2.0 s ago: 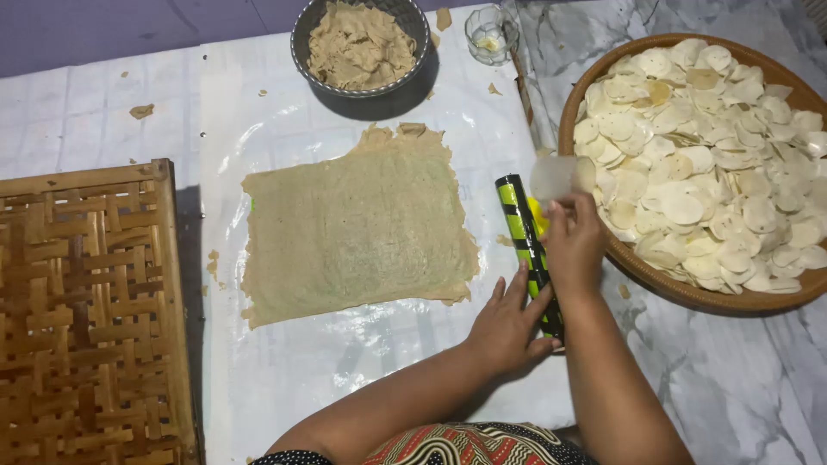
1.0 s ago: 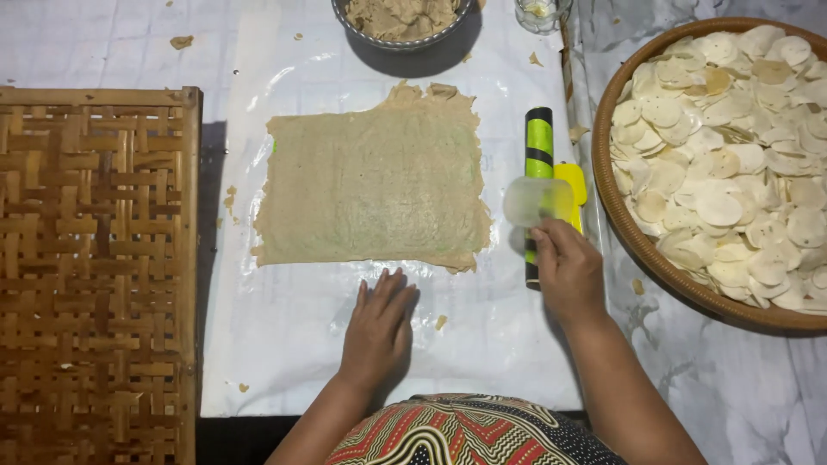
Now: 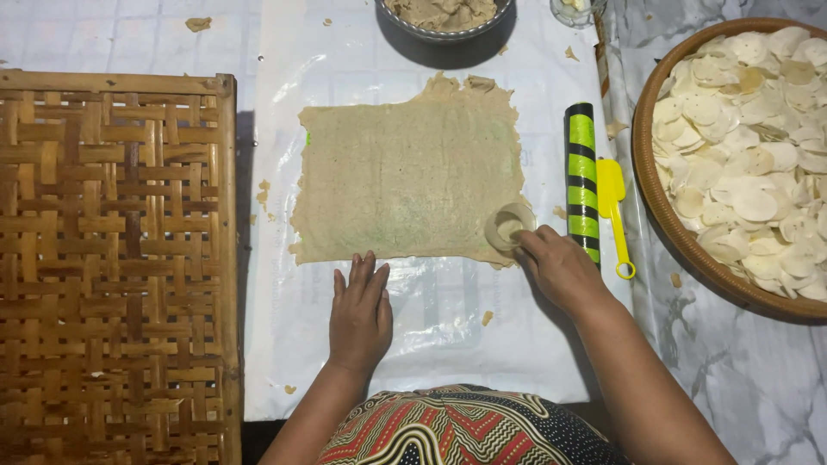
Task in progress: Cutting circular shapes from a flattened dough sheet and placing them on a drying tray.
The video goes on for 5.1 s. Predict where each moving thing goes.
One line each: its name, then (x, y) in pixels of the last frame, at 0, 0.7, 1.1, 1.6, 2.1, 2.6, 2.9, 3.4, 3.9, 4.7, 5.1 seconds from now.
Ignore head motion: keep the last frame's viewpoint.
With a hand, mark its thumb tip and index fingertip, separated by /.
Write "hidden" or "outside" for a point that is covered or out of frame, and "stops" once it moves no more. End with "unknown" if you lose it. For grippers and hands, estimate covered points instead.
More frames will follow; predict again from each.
translucent plastic cup cutter: (509, 229) (506, 227) (507, 224) (522, 187) (498, 202) (473, 232) (470, 232) (462, 230) (458, 225) (421, 235) (417, 234)
left hand: (383, 292)/(388, 265) (403, 290)/(383, 322) (400, 292)/(384, 322) (399, 290)/(382, 321) (398, 289)/(382, 320) (398, 290)/(382, 320) (399, 292)/(383, 320) (398, 293)/(384, 320) (394, 293)/(379, 324) (348, 314)/(336, 345) (348, 310)/(336, 340)
right hand: (523, 250)/(517, 243) (487, 221)/(499, 213) (489, 221)/(502, 213) (514, 169)/(524, 164) (489, 189)/(497, 178) (463, 235)/(464, 214) (461, 241)/(464, 215) (443, 235)/(456, 219) (442, 230)/(454, 213) (410, 239)/(418, 215) (398, 237)/(415, 221)

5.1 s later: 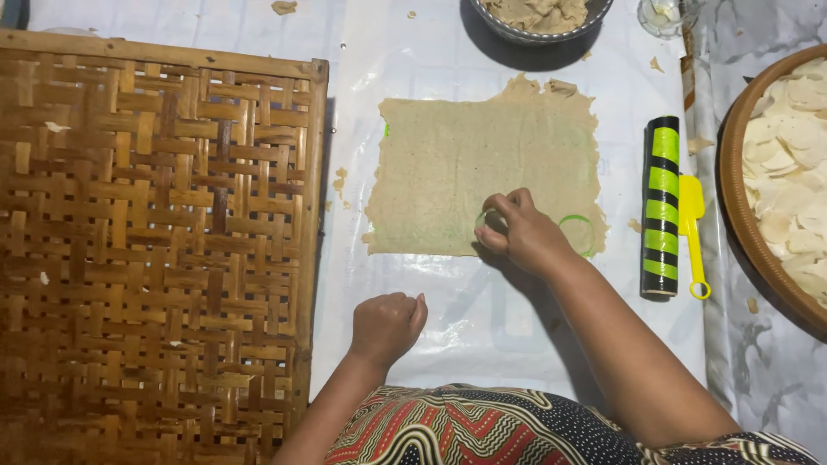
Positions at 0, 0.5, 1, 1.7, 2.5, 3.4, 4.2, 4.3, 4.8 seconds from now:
translucent plastic cup cutter: (494, 226) (469, 238) (451, 229) (453, 228) (410, 228) (397, 189) (385, 190) (390, 191) (432, 194)
right hand: (476, 227)/(490, 213) (464, 251)/(469, 219) (438, 238)/(444, 214) (440, 235)/(445, 214) (392, 239)/(400, 219) (381, 187)/(391, 170) (372, 193)/(378, 180) (377, 189)/(382, 176) (416, 194)/(425, 180)

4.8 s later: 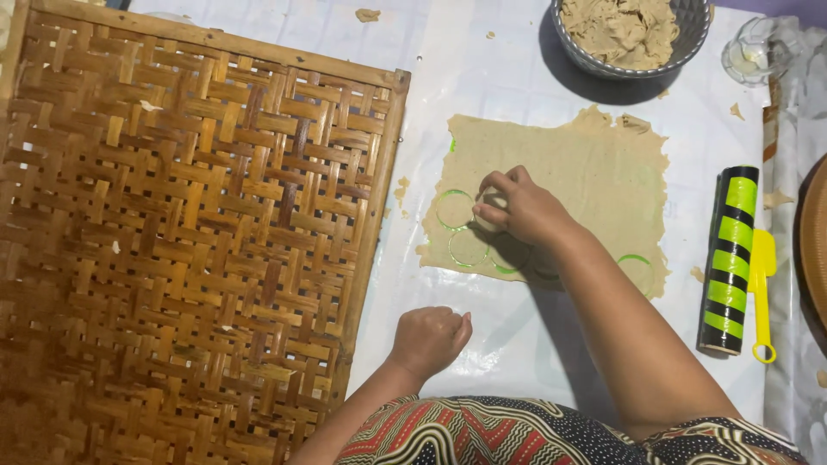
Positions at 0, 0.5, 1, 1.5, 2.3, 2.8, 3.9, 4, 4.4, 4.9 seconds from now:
translucent plastic cup cutter: (492, 211) (492, 211) (541, 199) (536, 212) (584, 203) (584, 223) (631, 228) (629, 227) (629, 229) (668, 191)
right hand: (477, 209)/(487, 196) (477, 212)/(485, 199) (530, 193)/(539, 177) (519, 208)/(530, 197) (571, 193)/(581, 179) (569, 222)/(576, 208) (619, 226)/(626, 210) (618, 226)/(623, 212) (614, 223)/(622, 213) (663, 175)/(669, 167)

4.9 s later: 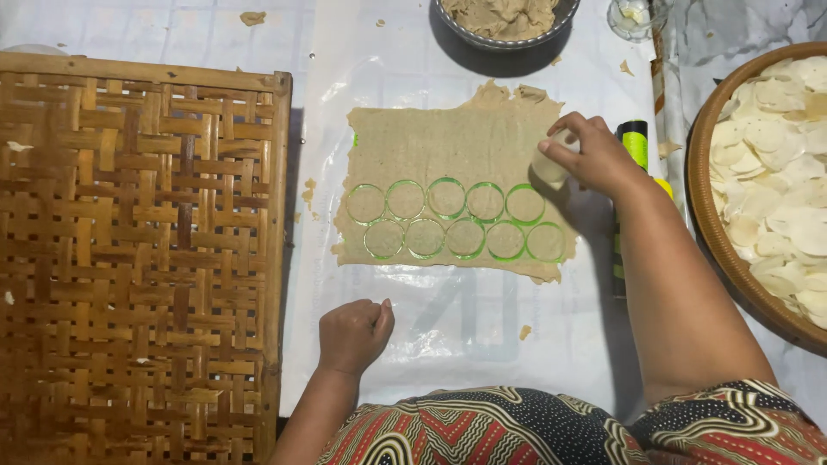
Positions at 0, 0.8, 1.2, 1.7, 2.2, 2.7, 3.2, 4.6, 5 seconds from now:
translucent plastic cup cutter: (554, 161) (544, 167) (543, 147) (501, 166) (501, 168) (470, 158) (462, 161) (417, 164) (417, 162)
right hand: (545, 147)/(553, 139) (533, 165)/(542, 154) (529, 135)/(543, 123) (486, 164)/(495, 152) (489, 170)/(494, 157) (455, 157)/(464, 138) (449, 163)/(455, 150) (405, 171)/(410, 156) (405, 167)/(414, 153)

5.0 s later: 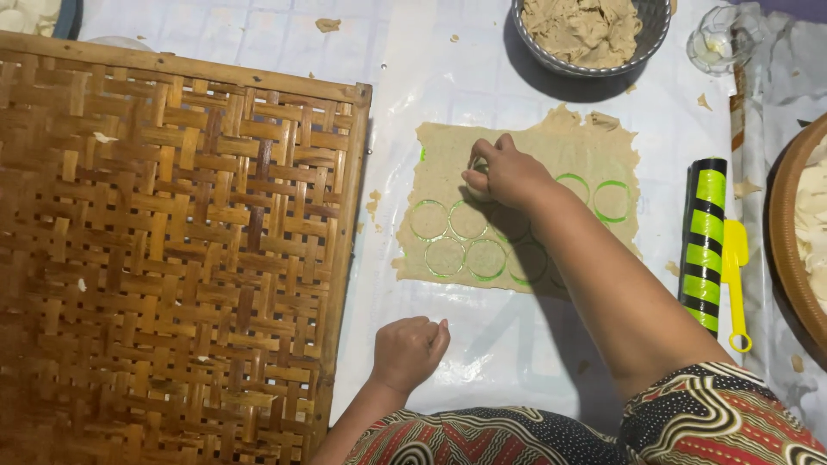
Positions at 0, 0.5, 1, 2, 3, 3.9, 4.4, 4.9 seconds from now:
translucent plastic cup cutter: (479, 173) (438, 179) (436, 178) (437, 139) (483, 136) (532, 141) (526, 137) (582, 128)
right hand: (468, 177)/(476, 164) (424, 180)/(431, 165) (426, 183)/(432, 166) (426, 144)/(436, 127) (469, 130)/(482, 123) (518, 127)/(532, 123) (511, 130)/(524, 123) (570, 111)/(584, 105)

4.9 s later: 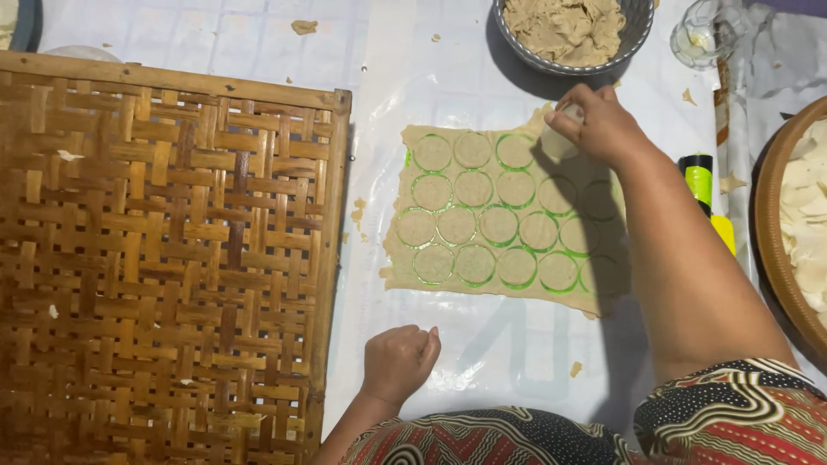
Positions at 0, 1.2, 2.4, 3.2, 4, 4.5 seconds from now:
translucent plastic cup cutter: (562, 133) (618, 140) (662, 142) (665, 148) stops
ragged dough trimmings: (577, 126) (577, 126) (577, 126) (529, 118) (468, 109) (407, 117)
right hand: (550, 116)/(564, 110) (610, 118)/(619, 114) (648, 128)/(659, 120) (530, 127)/(536, 112) (474, 123)/(464, 102) (413, 136)/(405, 121)

